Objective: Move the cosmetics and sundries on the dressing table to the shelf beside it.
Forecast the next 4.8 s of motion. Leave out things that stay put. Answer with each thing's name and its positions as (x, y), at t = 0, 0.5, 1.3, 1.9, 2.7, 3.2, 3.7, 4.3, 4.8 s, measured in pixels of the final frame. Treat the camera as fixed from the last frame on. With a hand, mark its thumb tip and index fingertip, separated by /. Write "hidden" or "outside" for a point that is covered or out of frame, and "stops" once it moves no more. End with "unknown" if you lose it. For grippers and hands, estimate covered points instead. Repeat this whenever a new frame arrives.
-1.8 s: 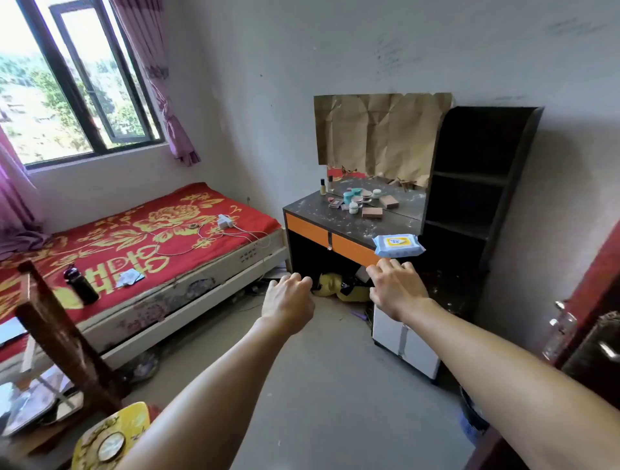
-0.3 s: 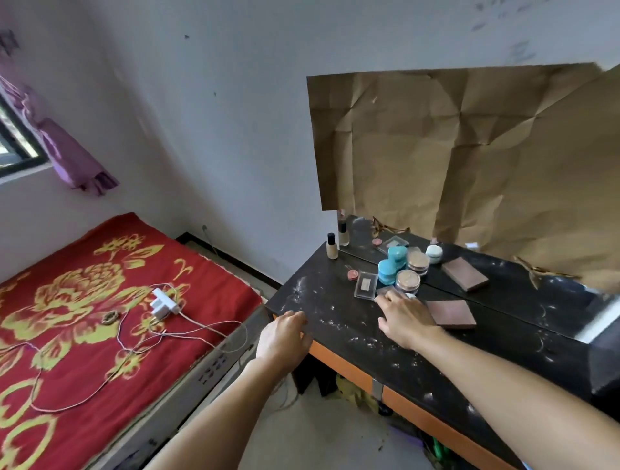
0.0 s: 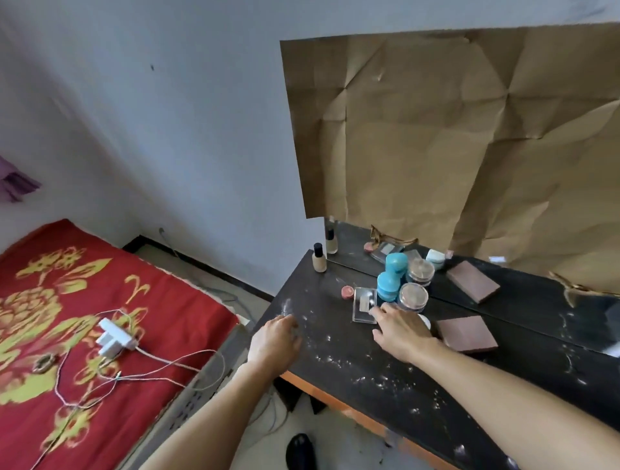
foundation bottle with black cap: (319, 259) (319, 259) (320, 265) (419, 307) outside outside outside outside outside
small round pink pot: (348, 292) (348, 292) (349, 287) (489, 369) outside outside hidden hidden outside
left hand: (297, 331)/(298, 326) (301, 273)/(300, 263) (326, 267)/(317, 272) (424, 317)/(420, 309) outside outside outside outside outside
right hand: (374, 325)/(372, 306) (345, 288)/(348, 278) (346, 291)/(351, 281) (481, 379)/(491, 363) outside outside outside outside outside

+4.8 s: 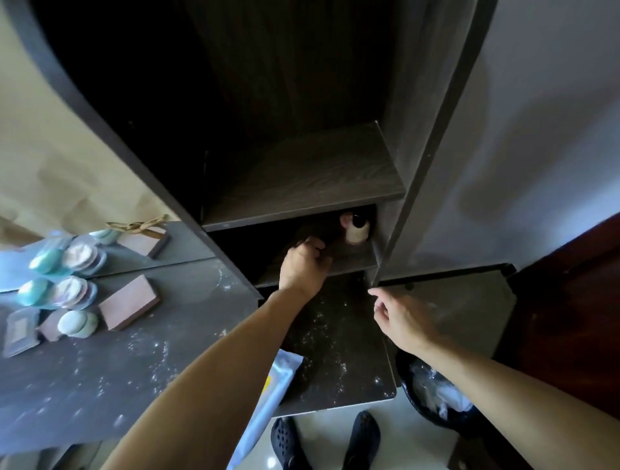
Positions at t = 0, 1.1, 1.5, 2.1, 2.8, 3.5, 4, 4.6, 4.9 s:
clear rectangular makeup case: (21, 331) (21, 331) (21, 331) (23, 328) outside (106, 386) (251, 228) (265, 173) (257, 164)
small square pink compact: (51, 326) (51, 326) (51, 326) (42, 328) (24, 328) (230, 424) (351, 360) (337, 188) (311, 166)
left hand: (328, 260)/(323, 247) outside outside (20, 346)/(20, 297) outside (106, 364)/(97, 365) (237, 201)/(238, 167) (245, 149)/(254, 138) (259, 179)/(260, 166)
right hand: (379, 308)/(371, 293) (33, 367)/(35, 350) (29, 335)/(25, 327) (43, 326)/(40, 314) (16, 324)/(36, 319) (240, 415)/(247, 437) (357, 352)/(371, 354) (340, 176)/(350, 156) (311, 160)/(314, 141)

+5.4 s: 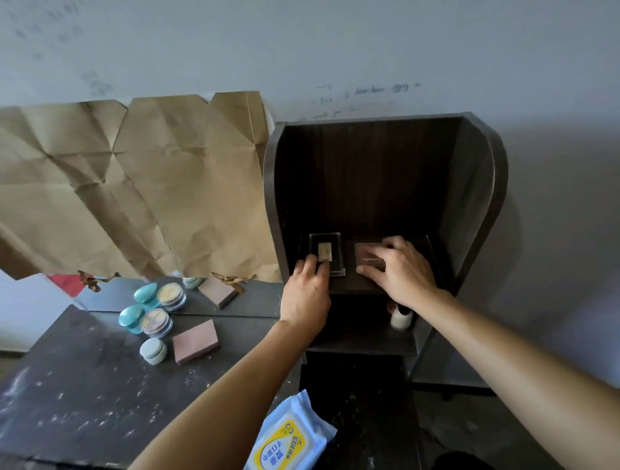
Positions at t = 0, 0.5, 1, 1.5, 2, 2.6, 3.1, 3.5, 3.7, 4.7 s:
small square pink compact: (369, 256) (353, 260) stops
teal jar: (133, 319) (133, 319) (133, 319) (133, 319) (133, 319) (137, 319) (140, 322) (191, 398) (242, 413) (336, 311)
clear round powder jar: (156, 323) (156, 323) (156, 323) (156, 323) (156, 323) (162, 320) (189, 338) (253, 455) outside (384, 364)
left hand: (313, 296)/(321, 271) (266, 336)/(269, 327) (110, 419)/(115, 416) (107, 386)/(107, 388) (109, 336)/(113, 324) (136, 330)/(141, 299) (140, 337)/(146, 309) (190, 421)/(200, 380) (238, 442)/(251, 392) (336, 323)/(336, 295)
right hand: (358, 267)/(366, 246) (353, 276)/(358, 257) (204, 383)/(214, 365) (179, 357)/(189, 338) (154, 331)/(161, 311) (149, 330)/(162, 308) (172, 352)/(192, 319) outside/(261, 421) outside/(320, 468) (378, 379)/(386, 334)

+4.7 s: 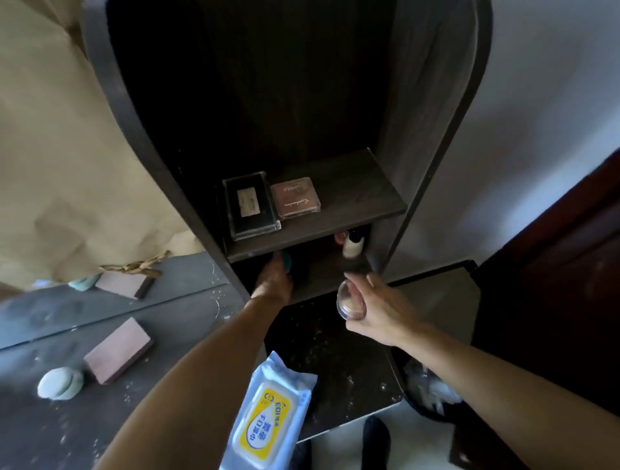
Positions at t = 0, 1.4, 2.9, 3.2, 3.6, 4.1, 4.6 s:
clear round powder jar: (351, 300) (317, 245) hidden hidden hidden (317, 247) (317, 247)
small white jar: (60, 384) (60, 384) (67, 382) (55, 379) (42, 403) (202, 392) (286, 334)
pink rectangular box: (118, 350) (118, 350) (113, 355) (111, 341) (136, 375) (292, 404) (371, 312)
left hand: (288, 274)/(279, 243) (275, 318)/(272, 302) (56, 402)/(66, 364) (52, 393)/(50, 366) (34, 425)/(39, 380) (196, 415)/(203, 369) (283, 352)/(282, 317)
right hand: (349, 318)/(346, 270) (321, 279)/(307, 259) (137, 353)/(111, 334) (117, 363)/(120, 323) (118, 422)/(150, 360) (273, 468)/(315, 395) (363, 370)/(401, 301)

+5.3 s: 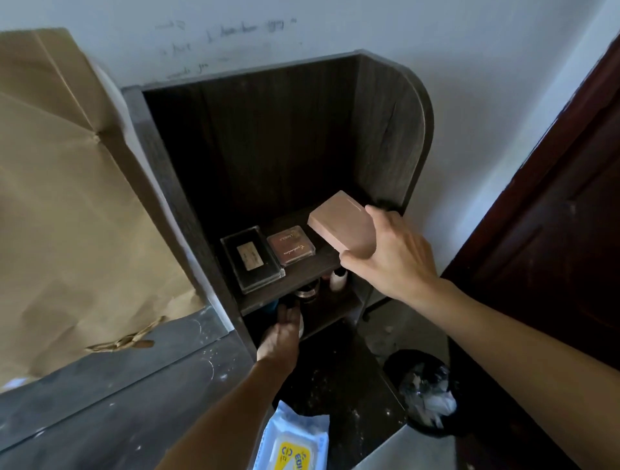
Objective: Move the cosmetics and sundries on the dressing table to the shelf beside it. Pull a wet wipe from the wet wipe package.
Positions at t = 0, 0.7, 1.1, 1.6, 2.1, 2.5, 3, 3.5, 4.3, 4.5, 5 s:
pink rectangular box: (344, 225) (333, 218) (338, 219) (354, 237) stops
blue wet wipe package: (293, 446) (293, 446) (293, 446) outside outside (302, 432) (316, 256) (299, 225) (288, 224) (289, 226) (303, 221)
left hand: (288, 337)/(294, 300) (291, 310)/(294, 285) (289, 326)/(288, 295) outside outside outside (341, 339)/(318, 330) (267, 355)/(262, 351) (296, 309)/(286, 266) (291, 298)/(286, 263) (270, 230)/(268, 206)
right hand: (342, 254)/(369, 201) (324, 241)/(339, 217) (330, 247)/(333, 214) (308, 425)/(297, 401) outside/(311, 450) (326, 431)/(336, 416) (329, 240)/(325, 215) (279, 224)/(262, 214) (304, 223)/(285, 206) (300, 203)/(289, 199) (300, 170)/(307, 169)

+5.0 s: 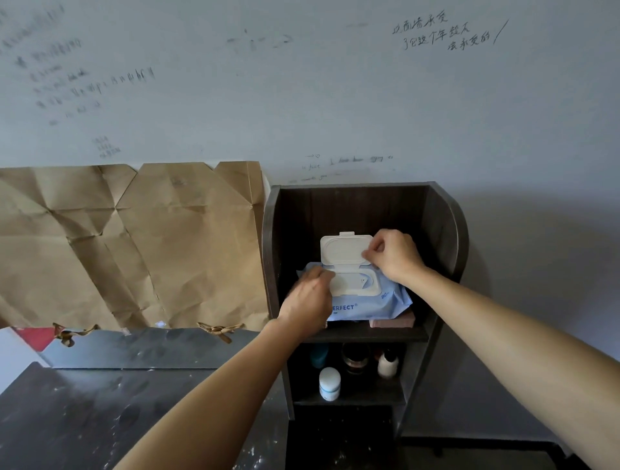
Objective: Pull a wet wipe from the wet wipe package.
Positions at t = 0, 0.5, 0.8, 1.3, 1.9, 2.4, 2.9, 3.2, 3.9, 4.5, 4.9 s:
white wet wipe: hidden hidden hidden hidden hidden (363, 243) (451, 286) (439, 366) (385, 373) outside outside
left hand: (324, 287)/(331, 271) (322, 283)/(323, 275) (335, 280)/(327, 286) (327, 279)/(324, 288) (328, 280)/(324, 285) (332, 277)/(332, 275) (344, 291)/(356, 279) (330, 265)/(336, 227) (312, 338)/(327, 319) outside outside
right hand: (364, 253)/(369, 253) (355, 281)/(363, 273) (342, 258)/(347, 260) (350, 283)/(347, 282) (350, 271)/(355, 278) (399, 211)/(389, 213) (428, 174)/(423, 184) (399, 270)/(403, 252) (377, 298)/(369, 301) (151, 395)/(143, 394) outside

